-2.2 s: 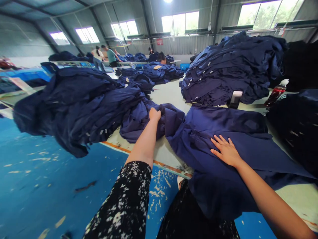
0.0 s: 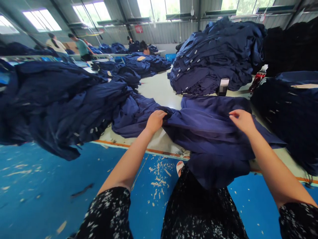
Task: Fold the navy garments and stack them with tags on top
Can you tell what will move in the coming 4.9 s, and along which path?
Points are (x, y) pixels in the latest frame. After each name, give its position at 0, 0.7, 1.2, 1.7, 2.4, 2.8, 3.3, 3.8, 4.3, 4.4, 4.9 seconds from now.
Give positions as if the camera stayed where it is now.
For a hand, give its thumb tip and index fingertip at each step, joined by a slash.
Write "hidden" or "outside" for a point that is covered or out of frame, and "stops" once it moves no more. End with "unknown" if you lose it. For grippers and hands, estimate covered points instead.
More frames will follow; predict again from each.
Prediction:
left hand: (162, 118)/(169, 115) (158, 117)/(160, 115) (171, 130)/(172, 123) (164, 129)/(169, 126) (166, 129)/(166, 129) (164, 131)/(167, 124) (167, 126)/(166, 123) (171, 130)/(169, 123) (170, 119)/(169, 116) (164, 120)/(166, 117) (160, 125)/(161, 122)
right hand: (229, 117)/(227, 116) (207, 133)/(204, 125) (191, 107)/(188, 108) (183, 108)/(185, 106) (188, 108)/(188, 109) (183, 110)/(188, 112) (180, 122)/(182, 122) (180, 101)/(182, 101) (179, 105)/(183, 104) (184, 112)/(184, 108) (201, 128)/(198, 116)

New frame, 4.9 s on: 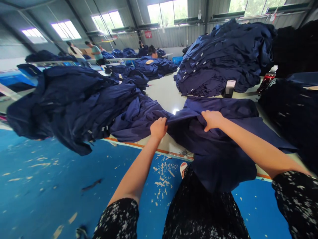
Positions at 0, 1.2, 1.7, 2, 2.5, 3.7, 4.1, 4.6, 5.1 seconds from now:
left hand: (165, 125)/(167, 122) (169, 130)/(174, 128) (171, 131)/(173, 132) (173, 133)/(175, 130) (169, 134)/(173, 133) (166, 131)/(167, 123) (167, 131)/(170, 126) (166, 131)/(170, 127) (176, 115)/(177, 115)
right hand: (206, 129)/(203, 117) (187, 109)/(189, 110) (188, 105)/(191, 107) (184, 115)/(187, 114) (189, 110)/(190, 108) (182, 112)/(185, 113) (191, 113)/(190, 111) (241, 128)/(244, 128) (246, 126)/(247, 124)

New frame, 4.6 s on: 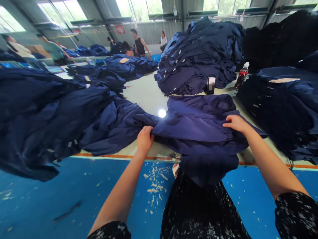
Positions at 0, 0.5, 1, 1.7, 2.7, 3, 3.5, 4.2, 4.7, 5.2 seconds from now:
left hand: (151, 136)/(155, 131) (159, 118)/(161, 117) (172, 110)/(169, 112) (169, 108)/(170, 109) (157, 137)/(160, 129) (154, 136)/(155, 131) (150, 136)/(152, 136) (148, 137)/(150, 134) (187, 126)/(183, 117) (186, 129)/(185, 122)
right hand: (225, 123)/(227, 122) (228, 120)/(229, 118) (230, 120)/(231, 118) (233, 115)/(231, 116) (218, 138)/(218, 130) (218, 140)/(217, 131) (235, 143)/(235, 141) (237, 143)/(236, 143) (215, 130)/(213, 122) (216, 133)/(211, 125)

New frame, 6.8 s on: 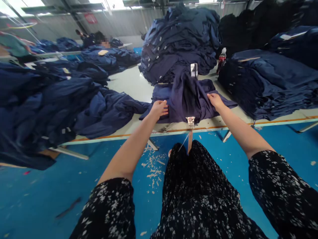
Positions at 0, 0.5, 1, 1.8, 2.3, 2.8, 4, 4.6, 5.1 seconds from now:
left hand: (168, 101)/(167, 103) (173, 111)/(170, 107) (177, 105)/(178, 104) (173, 89)/(173, 91) (166, 101)/(166, 99) (167, 110)/(164, 108) (173, 93)/(171, 97) (170, 108)/(170, 103) (161, 110)/(163, 108)

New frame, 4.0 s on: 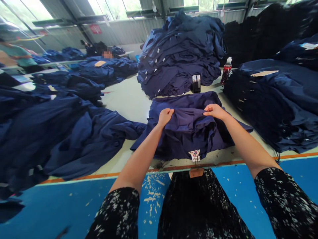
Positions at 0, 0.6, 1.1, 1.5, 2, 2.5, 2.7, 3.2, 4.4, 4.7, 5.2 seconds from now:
left hand: (174, 112)/(171, 117) (170, 135)/(170, 126) (159, 137)/(162, 134) (172, 134)/(173, 135) (177, 121)/(178, 118) (176, 116)/(176, 113) (180, 119)/(177, 112) (174, 116)/(176, 112) (171, 130)/(167, 123) (163, 135)/(165, 132) (170, 116)/(168, 121)
right hand: (200, 116)/(204, 114) (211, 127)/(211, 118) (225, 126)/(219, 124) (211, 128)/(207, 126) (192, 121)/(192, 116) (194, 116)/(194, 108) (196, 111)/(195, 108) (193, 116)/(192, 107) (212, 122)/(212, 117) (223, 125)/(219, 124) (207, 112)/(207, 116)

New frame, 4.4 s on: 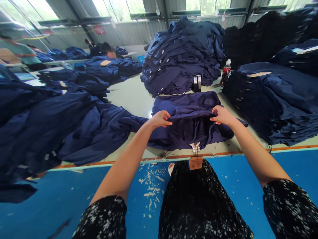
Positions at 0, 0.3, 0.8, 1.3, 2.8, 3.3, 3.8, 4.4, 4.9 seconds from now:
left hand: (173, 124)/(169, 118) (165, 128)/(168, 126) (173, 111)/(170, 116) (175, 108)/(174, 112) (167, 130)/(167, 124) (169, 129)/(167, 124) (171, 129)/(168, 126) (171, 131)/(173, 126) (167, 131)/(169, 126)
right hand: (211, 118)/(211, 114) (221, 120)/(217, 120) (206, 108)/(207, 112) (196, 108)/(202, 109) (225, 112)/(221, 114) (219, 121)/(217, 118) (216, 122)/(215, 118) (221, 122)/(220, 119) (224, 117)/(223, 118)

